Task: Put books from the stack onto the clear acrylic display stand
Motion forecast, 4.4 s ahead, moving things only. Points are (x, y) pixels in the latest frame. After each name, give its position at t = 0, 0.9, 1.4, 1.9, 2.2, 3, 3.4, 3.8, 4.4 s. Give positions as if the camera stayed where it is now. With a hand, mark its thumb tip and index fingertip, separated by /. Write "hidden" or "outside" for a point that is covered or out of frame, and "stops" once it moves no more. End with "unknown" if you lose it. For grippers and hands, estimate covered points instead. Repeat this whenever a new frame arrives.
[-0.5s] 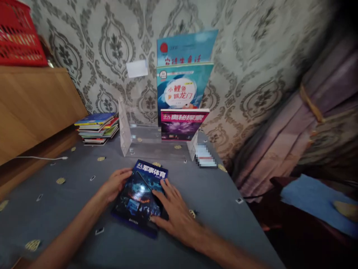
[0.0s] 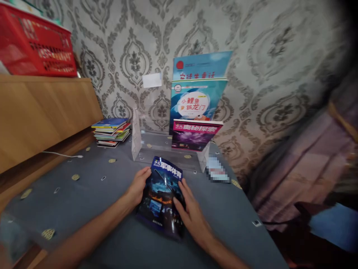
dark blue military and sports book: (162, 197) (177, 191) (173, 189) (184, 168) (191, 149) (192, 129) (191, 134) (193, 129) (199, 124)
left hand: (154, 170)/(153, 169) (155, 168)/(166, 175) (167, 177)/(168, 167) (173, 160)/(178, 150) (181, 146)/(181, 134) (177, 133)/(175, 128) (174, 137)/(174, 132) (177, 132)/(174, 129) (179, 129)/(176, 125)
right hand: (175, 198)/(177, 181) (197, 186)/(182, 185) (195, 180)/(190, 189) (204, 156)/(203, 166) (210, 140)/(207, 150) (212, 123)/(210, 132) (210, 132)/(210, 139) (215, 127)/(213, 135) (222, 120)/(216, 129)

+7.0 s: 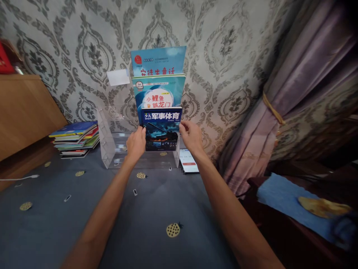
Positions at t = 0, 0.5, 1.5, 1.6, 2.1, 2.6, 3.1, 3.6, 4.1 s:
left hand: (144, 129)/(144, 132) (145, 131)/(144, 135) (144, 128)/(141, 128) (142, 133)/(139, 131) (113, 149)/(114, 141) (111, 150)/(113, 141) (82, 135)/(79, 131) (87, 131)/(88, 130) (75, 140)/(78, 136)
right hand: (179, 124)/(176, 125) (178, 124)/(178, 129) (181, 117)/(178, 122) (179, 118)/(174, 123) (127, 174)/(124, 172) (128, 184)/(124, 180) stops

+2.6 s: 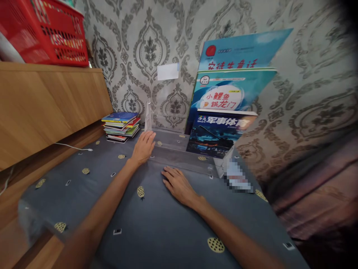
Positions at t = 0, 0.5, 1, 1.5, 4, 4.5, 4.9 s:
thin blue admission notice booklet: (121, 117) (122, 116) (123, 116) (122, 117) hidden (122, 162) (130, 177)
left hand: (154, 142)/(156, 134) (127, 123)/(125, 119) (131, 120)/(131, 120) (121, 127)/(123, 123) unknown

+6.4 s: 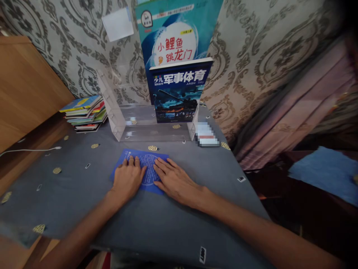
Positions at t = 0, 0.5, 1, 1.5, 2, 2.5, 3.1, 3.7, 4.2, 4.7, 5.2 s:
thin blue admission notice booklet: (142, 171) (142, 170) (161, 167) (158, 168) (159, 168) (157, 170) (158, 170) (157, 168) (158, 168) (159, 171) (166, 153)
left hand: (143, 165)/(137, 158) (129, 158)/(122, 155) (149, 164)/(149, 160) (155, 168)/(157, 156) (150, 168)/(147, 154) (160, 185)/(166, 173) (134, 194)/(138, 183) (140, 186)/(156, 172) (138, 183)/(155, 170) (143, 181)/(154, 173) (141, 160)/(151, 164)
right hand: (153, 183)/(151, 167) (154, 181)/(151, 167) (153, 183)/(152, 167) (156, 175)/(159, 155) (169, 180)/(172, 159) (176, 201)/(168, 188) (174, 197)/(168, 188) (160, 190)/(155, 172) (179, 183)/(172, 165) (186, 182)/(176, 180) (182, 161)/(183, 164)

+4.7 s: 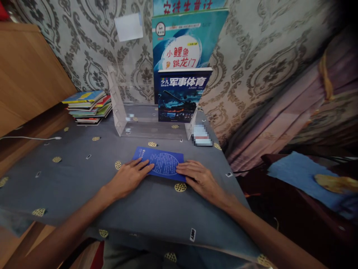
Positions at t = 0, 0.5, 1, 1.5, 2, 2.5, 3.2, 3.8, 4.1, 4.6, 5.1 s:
thin blue admission notice booklet: (159, 164) (168, 145) (162, 155) (165, 151) (168, 141) (170, 121) (181, 99) (177, 101) stops
left hand: (143, 172)/(153, 166) (146, 150)/(153, 155) (142, 138)/(148, 147) (149, 153)/(149, 157) (152, 140)/(154, 144) (156, 124)/(157, 124) (159, 99)/(161, 103) (156, 104)/(159, 105) (157, 106)/(160, 107) stops
right hand: (183, 174)/(174, 172) (182, 154)/(182, 158) (175, 160)/(175, 169) (180, 155)/(180, 163) (187, 145)/(181, 146) (189, 127)/(186, 131) (202, 96)/(196, 99) (198, 99)/(194, 100) (196, 102)/(193, 104) (195, 106)/(192, 109) (196, 104)/(194, 106)

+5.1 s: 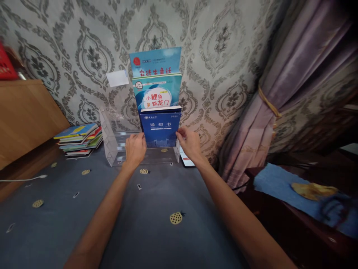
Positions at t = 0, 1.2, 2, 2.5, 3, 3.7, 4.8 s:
left hand: (143, 137)/(146, 136) (146, 139)/(145, 132) (138, 138)/(142, 128) (141, 138)/(144, 128) (139, 143)/(143, 133) (87, 138)/(86, 135) (83, 145)/(84, 139)
right hand: (177, 132)/(175, 133) (178, 130)/(176, 127) (170, 132)/(172, 142) (162, 139)/(166, 149) (155, 149)/(160, 157) (142, 174)/(146, 183) (143, 173)/(146, 182)

